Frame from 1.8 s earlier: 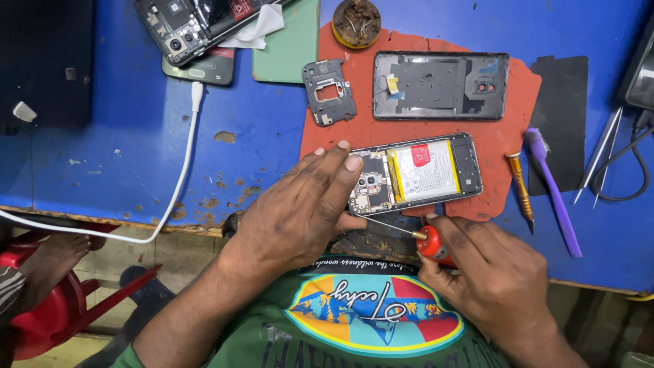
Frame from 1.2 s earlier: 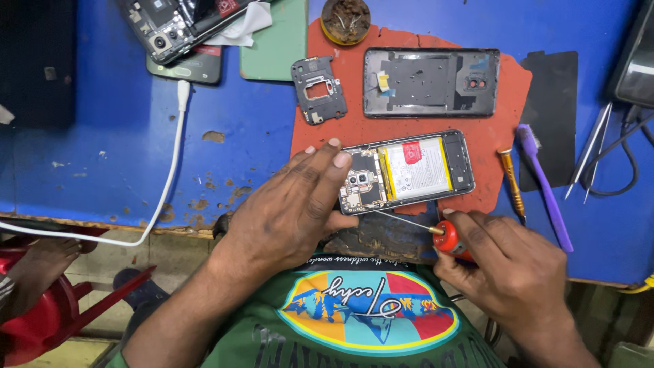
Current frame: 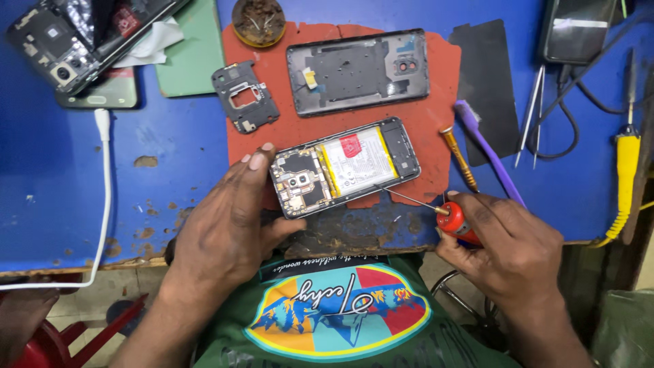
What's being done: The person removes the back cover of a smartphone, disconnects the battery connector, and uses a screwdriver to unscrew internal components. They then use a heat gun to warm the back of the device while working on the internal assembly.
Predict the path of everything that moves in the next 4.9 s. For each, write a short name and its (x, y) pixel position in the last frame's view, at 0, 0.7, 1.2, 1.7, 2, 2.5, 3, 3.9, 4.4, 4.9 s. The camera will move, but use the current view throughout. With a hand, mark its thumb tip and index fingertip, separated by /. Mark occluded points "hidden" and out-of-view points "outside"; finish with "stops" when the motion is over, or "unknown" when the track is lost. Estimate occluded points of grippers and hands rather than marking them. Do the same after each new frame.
opened smartphone with exposed battery: (344, 168) (341, 166) (341, 165) (342, 165) (343, 165) (343, 166) (344, 166) (346, 153) stops
red bottle with needle tip: (458, 222) (470, 219) (469, 219) (457, 225) (446, 224) (433, 227) (468, 228) (382, 220) (400, 214) (369, 305)
left hand: (303, 226)/(255, 155) (304, 223)/(257, 152) (304, 221)/(256, 150) (305, 223)/(258, 150) (305, 224)/(257, 150) (306, 225)/(257, 153) (295, 223)/(265, 157) (339, 234)/(327, 213) (102, 202)/(74, 188) (235, 359)/(227, 344)
right hand: (444, 224)/(457, 194) (453, 225)/(473, 193) (452, 223)/(469, 193) (441, 227)/(460, 196) (431, 229)/(450, 197) (421, 232)/(434, 199) (438, 233)/(456, 189) (388, 231)/(366, 178) (383, 228)/(379, 174) (367, 333)/(340, 285)

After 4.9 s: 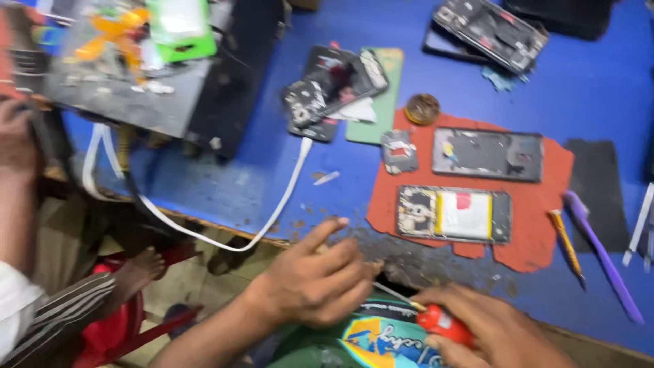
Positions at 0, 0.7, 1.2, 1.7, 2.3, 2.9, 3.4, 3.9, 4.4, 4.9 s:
red bottle with needle tip: (446, 326) (431, 341) (496, 327) (562, 279) (546, 274) (542, 273) (540, 277) (542, 284) (544, 293) (558, 293)
left hand: (364, 289)/(363, 274) (335, 288)/(329, 296) (246, 251)/(256, 232) (376, 224)/(396, 207) (425, 246)/(436, 188) (432, 251)/(439, 195) (431, 250)/(437, 194) (430, 247)/(436, 192) stops
right hand: (440, 349)/(421, 303) (430, 360)/(414, 320) (477, 336)/(482, 297) (541, 277)/(569, 250) (530, 274)/(559, 248) (525, 275)/(555, 248) (525, 278)/(553, 252) (528, 285)/(554, 258) (528, 292)/(556, 266) (537, 290)/(566, 265)

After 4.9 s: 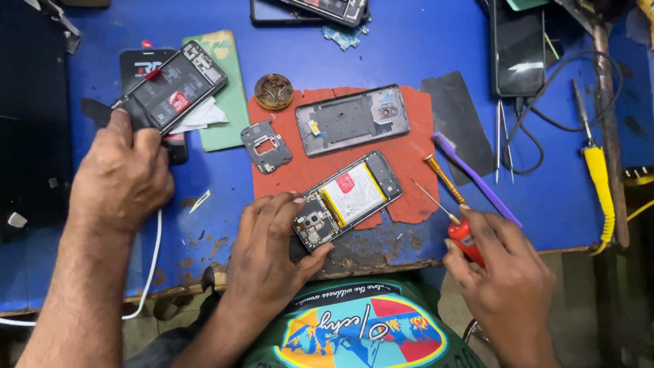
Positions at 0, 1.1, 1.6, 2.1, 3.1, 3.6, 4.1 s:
red bottle with needle tip: (465, 240) (437, 220) (438, 225) (436, 216) (433, 210) (424, 214) (412, 216)
left hand: (326, 248)/(296, 200) (335, 252)/(299, 206) (334, 254)/(300, 206) (331, 252)/(297, 211) (326, 251)/(303, 227) stops
right hand: (448, 243)/(463, 208) (424, 228)/(436, 189) (425, 230)/(437, 195) (423, 224)/(436, 187) (422, 219)/(431, 181) (414, 220)/(421, 184) (405, 227)/(407, 186)

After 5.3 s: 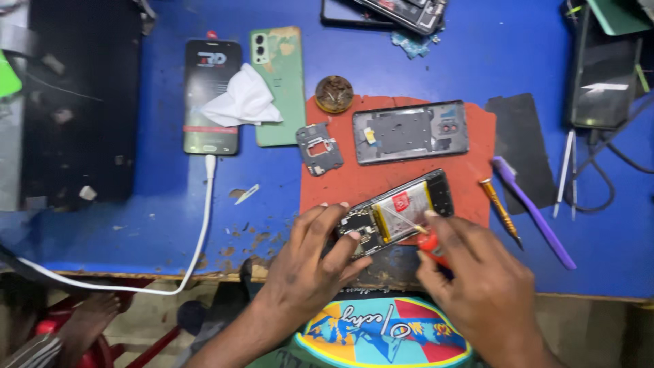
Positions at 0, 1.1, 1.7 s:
red bottle with needle tip: (433, 248) (617, 230) (646, 216)
left hand: (366, 262)/(352, 234) (336, 234)/(313, 183) (351, 251)/(342, 197)
right hand: (425, 255)/(433, 213) (590, 223)/(642, 192) (632, 207)/outside

